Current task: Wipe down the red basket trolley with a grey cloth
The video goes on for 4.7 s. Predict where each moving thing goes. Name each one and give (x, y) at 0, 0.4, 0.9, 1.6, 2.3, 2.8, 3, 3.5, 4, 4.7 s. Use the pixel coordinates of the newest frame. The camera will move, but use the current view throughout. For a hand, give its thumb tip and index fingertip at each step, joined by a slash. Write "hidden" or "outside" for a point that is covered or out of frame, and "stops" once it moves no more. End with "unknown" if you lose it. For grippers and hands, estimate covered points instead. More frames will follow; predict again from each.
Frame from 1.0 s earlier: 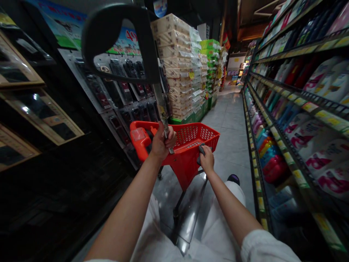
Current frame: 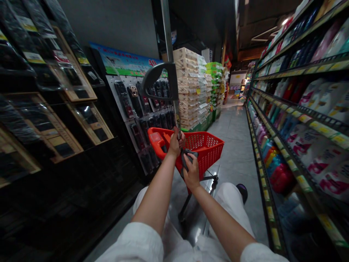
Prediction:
grey cloth: (187, 157) (187, 165) (184, 166) (193, 162) (192, 168) (199, 162) (201, 159) (198, 163) (203, 174) hidden
right hand: (186, 167)/(183, 154) (187, 174)/(182, 165) (186, 177)/(179, 168) (193, 165)/(191, 158) (192, 175)/(188, 166) (197, 166)/(196, 158) (201, 163)/(200, 155) (197, 169)/(194, 159) (203, 175)/(202, 167) unknown

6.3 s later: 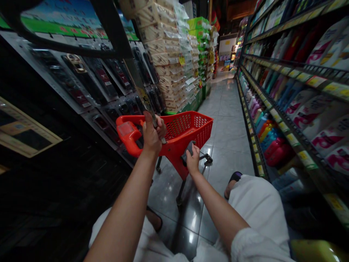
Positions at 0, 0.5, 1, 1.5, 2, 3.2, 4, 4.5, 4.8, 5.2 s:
grey cloth: (189, 151) (185, 158) (181, 173) (173, 163) (176, 145) (173, 163) (181, 188) (191, 171) (190, 174) (188, 179)
right hand: (188, 153)/(190, 145) (184, 162)/(185, 153) (181, 172)/(182, 167) (171, 171)/(169, 157) (174, 153)/(172, 138) (170, 171)/(168, 160) (183, 185)/(183, 179) (192, 167)/(192, 163) unknown

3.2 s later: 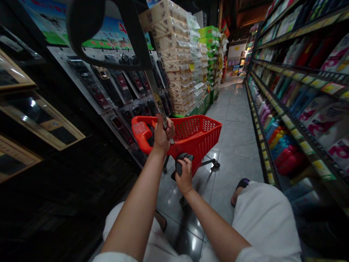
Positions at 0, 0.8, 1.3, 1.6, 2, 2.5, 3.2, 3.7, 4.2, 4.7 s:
grey cloth: (181, 163) (188, 189) (198, 173) (196, 176) (194, 181) (191, 186) (186, 177) (183, 167) (189, 145) (190, 144)
left hand: (157, 111)/(170, 128) (159, 111)/(169, 128) (158, 110)/(169, 127) (158, 110)/(169, 127) (159, 110)/(170, 127) (160, 110)/(169, 127) (159, 111)/(170, 128) (159, 111)/(170, 128) (158, 111)/(170, 128) (167, 121)/(173, 131)
right hand: (178, 171)/(177, 160) (189, 186)/(190, 181) (199, 169)/(198, 165) unknown

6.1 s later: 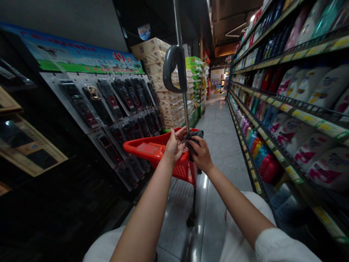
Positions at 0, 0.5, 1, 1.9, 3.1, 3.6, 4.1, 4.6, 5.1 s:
red basket trolley: (165, 154) (162, 155) (160, 156) (161, 155) (169, 151) (170, 150) (171, 152) stops
grey cloth: (192, 140) (192, 98) (164, 63) (186, 102) (189, 156) (191, 161) (196, 166) (196, 162) (195, 155)
left hand: (172, 129)/(187, 128) (169, 129)/(183, 127) (168, 129)/(183, 128) (168, 129)/(183, 128) (164, 144)/(166, 148) (163, 147)/(164, 150) (167, 147)/(167, 148) stops
right hand: (193, 150)/(187, 141) (191, 101)/(189, 83) (165, 72)/(147, 60) (187, 113)/(177, 94) (190, 160)/(183, 149) (191, 165)/(189, 152) (195, 166)/(195, 155) unknown

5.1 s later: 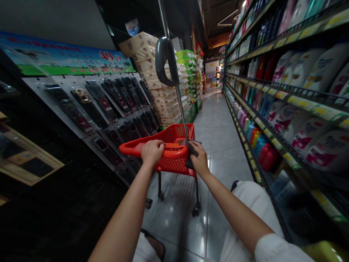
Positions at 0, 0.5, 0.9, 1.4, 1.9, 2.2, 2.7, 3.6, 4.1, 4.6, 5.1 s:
red basket trolley: (169, 149) (173, 149) (171, 149) (174, 149) (181, 150) (178, 149) (179, 149) (176, 152) (173, 153) (178, 149) (176, 148)
grey cloth: (191, 151) (197, 142) (202, 135) (200, 136) (206, 137) (205, 133) (202, 133) (176, 139) (174, 146) (214, 132) (193, 145)
left hand: (163, 144)/(165, 145) (176, 140)/(175, 143) (161, 142)/(162, 141) (167, 142)/(166, 146) (181, 140)/(179, 145) (173, 140)/(173, 143) (173, 138)/(173, 141) (170, 131)/(174, 146) (166, 132)/(173, 146) (165, 133)/(172, 146) (169, 133)/(174, 140)
right hand: (192, 156)/(186, 143) (197, 149)/(188, 140) (199, 138)/(195, 133) (192, 145)/(188, 138) (202, 138)/(203, 131) (203, 135)/(202, 128) (201, 134)/(203, 125) (179, 139)/(174, 139) (176, 153)/(168, 146) (217, 137)/(211, 124) (190, 154)/(193, 139)

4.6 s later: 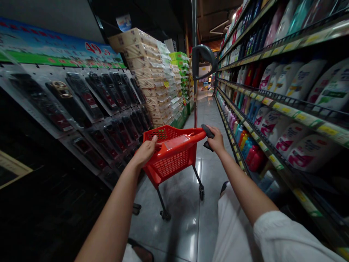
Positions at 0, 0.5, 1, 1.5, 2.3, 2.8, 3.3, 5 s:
grey cloth: (208, 134) (186, 147) (172, 154) (197, 141) (201, 137) (191, 155) (190, 166) (191, 161)
left hand: (158, 135)/(165, 148) (162, 135)/(167, 142) (160, 133)/(168, 142) (155, 135)/(164, 144) (186, 135)/(178, 137) (173, 148)/(168, 139) (171, 150)/(164, 145) (184, 148)/(173, 145)
right hand: (210, 139)/(205, 126) (184, 157)/(187, 141) (171, 164)/(168, 150) (197, 149)/(194, 136) (202, 143)/(198, 129) (192, 154)/(191, 140) (190, 163)/(193, 152) (193, 158)/(199, 148)

